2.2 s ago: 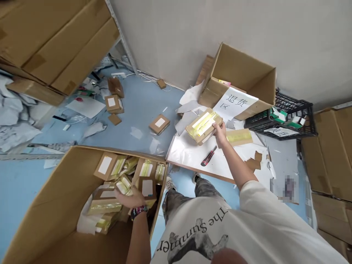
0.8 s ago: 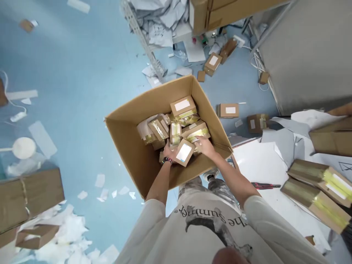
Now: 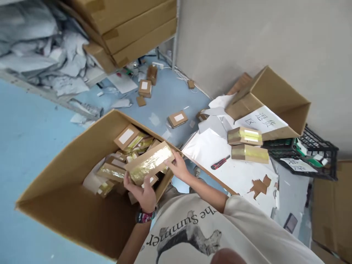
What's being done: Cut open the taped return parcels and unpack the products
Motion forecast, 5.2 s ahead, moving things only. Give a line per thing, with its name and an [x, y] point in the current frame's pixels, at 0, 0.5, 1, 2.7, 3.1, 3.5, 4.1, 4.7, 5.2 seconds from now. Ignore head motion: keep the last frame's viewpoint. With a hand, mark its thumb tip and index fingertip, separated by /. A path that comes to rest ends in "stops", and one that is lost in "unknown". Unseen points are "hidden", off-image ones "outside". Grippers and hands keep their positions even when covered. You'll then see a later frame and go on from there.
long cardboard parcel with yellow tape: [250, 154] [250, 154] [250, 154] [237, 141] [236, 139] [236, 139] [237, 141] [249, 163] [246, 167]
yellow-taped parcel with white label: [245, 137] [245, 137] [238, 132] [232, 128] stops
brown taped cardboard parcel: [150, 163] [237, 113] [231, 116] [227, 114] stops
red and black utility knife: [220, 163] [220, 163] [220, 163] hidden [217, 158] stops
left hand: [148, 174]/[127, 171] [224, 122]/[214, 110] [222, 119]/[216, 109] [231, 151]/[224, 142] [212, 166]/[211, 159] [209, 158]/[208, 153] [233, 145]/[226, 141] [246, 163]/[242, 154] [244, 168]/[237, 157]
right hand: [164, 160]/[168, 148] [235, 119]/[238, 113] [242, 132]/[248, 127] [247, 140]/[251, 139] [248, 178]/[249, 173] [255, 184]/[254, 179] [252, 149]/[253, 142] [261, 175]/[261, 169] outside

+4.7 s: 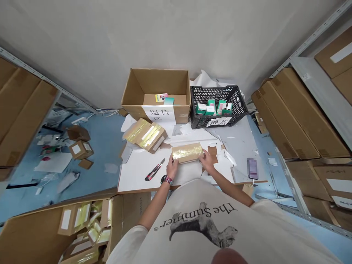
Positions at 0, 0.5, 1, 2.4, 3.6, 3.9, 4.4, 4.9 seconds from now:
long cardboard parcel with yellow tape: [187, 153] [190, 156] [191, 157] [195, 164] [193, 161] stops
red and black utility knife: [155, 170] [155, 170] [155, 170] [155, 170] [155, 170] [155, 171] [165, 168] [208, 170]
left hand: [178, 159]/[175, 152] [183, 163]/[176, 156] [182, 163]/[176, 157] [184, 163]/[183, 160] [180, 167]/[180, 162] [169, 171]/[167, 165] [169, 166]/[170, 169] [184, 167]/[176, 153]
right hand: [200, 156]/[200, 149] [220, 186]/[224, 187] unknown

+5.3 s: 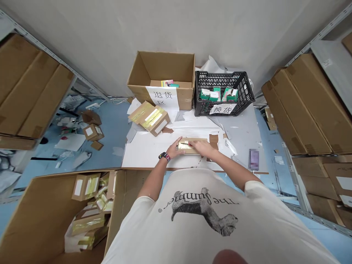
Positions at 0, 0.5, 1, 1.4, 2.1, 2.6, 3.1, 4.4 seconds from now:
red and black utility knife: [190, 144] [188, 142] [192, 144] [209, 145] [217, 146] [220, 149] [227, 153] [219, 144]
left hand: [185, 152]/[181, 137] [186, 152]/[182, 137] [185, 153]/[182, 137] [185, 153]/[181, 138] [183, 152]/[180, 137] [183, 152]/[180, 138] [193, 147]/[195, 137] [198, 145]/[200, 139]
right hand: [194, 146]/[190, 144] [191, 145]/[188, 144] [194, 147]/[192, 146] [213, 147]/[208, 146] [221, 149]/[212, 146] [223, 152]/[214, 147] [226, 158]/[221, 148] [222, 149]/[214, 142]

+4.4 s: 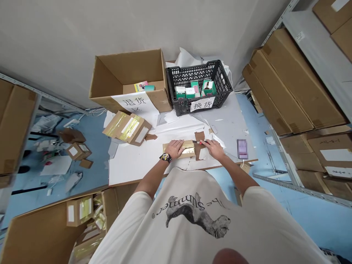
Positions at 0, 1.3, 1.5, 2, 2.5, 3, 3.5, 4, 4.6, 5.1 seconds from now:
red and black utility knife: [203, 143] [199, 146] [204, 151] [188, 152] [156, 162] [157, 160] [147, 163] [160, 163] [158, 156] [151, 150]
left hand: [184, 147]/[185, 141] [188, 158]/[188, 151] [189, 157]/[188, 150] [189, 158]/[184, 147] [157, 163]/[159, 159] [161, 161]/[165, 160] [146, 164]/[153, 160] [160, 167]/[162, 159] [159, 160]/[163, 153] [152, 155]/[151, 148]
right hand: [209, 147]/[201, 141] [202, 147]/[200, 147] [206, 152]/[205, 152] [193, 153]/[190, 146] [177, 159]/[175, 151] [178, 159]/[178, 157] [176, 152]/[175, 143] [174, 150]/[173, 142] stops

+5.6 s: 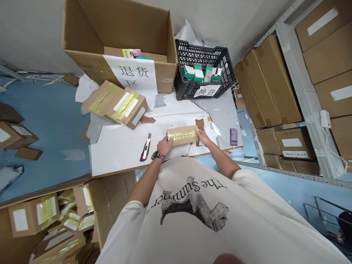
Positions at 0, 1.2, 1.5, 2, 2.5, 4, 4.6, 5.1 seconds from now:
red and black utility knife: [146, 148] [174, 142] [184, 129] [183, 134] [195, 131] [206, 132] [194, 134] [214, 121]
left hand: [171, 137]/[169, 136] [164, 144]/[166, 142] [169, 136]/[167, 127] [174, 143]/[170, 126] [174, 143]/[170, 127] [183, 135]/[182, 124] [185, 130]/[183, 124] [186, 132]/[185, 126]
right hand: [195, 128]/[193, 130] [175, 143]/[173, 141] [185, 127]/[182, 127] [184, 138]/[179, 133] [200, 132]/[192, 130] [210, 134]/[206, 129] [202, 138]/[197, 132] [218, 124]/[214, 120]

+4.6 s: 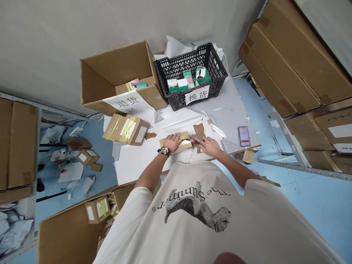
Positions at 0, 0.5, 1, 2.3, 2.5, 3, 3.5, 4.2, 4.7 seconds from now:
red and black utility knife: [195, 141] [213, 124] [201, 138] [172, 146] [156, 155] [159, 152] [147, 161] [162, 155] [162, 152]
left hand: [181, 139]/[181, 133] [182, 141]/[182, 135] [187, 149]/[185, 143] [176, 150]/[172, 141] [157, 157]/[157, 153] [158, 155]/[163, 151] [142, 162]/[149, 158] [161, 160]/[164, 153] [159, 159]/[163, 152]
right hand: [199, 145]/[195, 139] [216, 127]/[213, 123] [204, 137]/[201, 138] [180, 150]/[176, 152] [173, 153]/[170, 147] [177, 151]/[176, 149] [176, 147]/[173, 137] [175, 146]/[172, 137] [174, 144]/[173, 138]

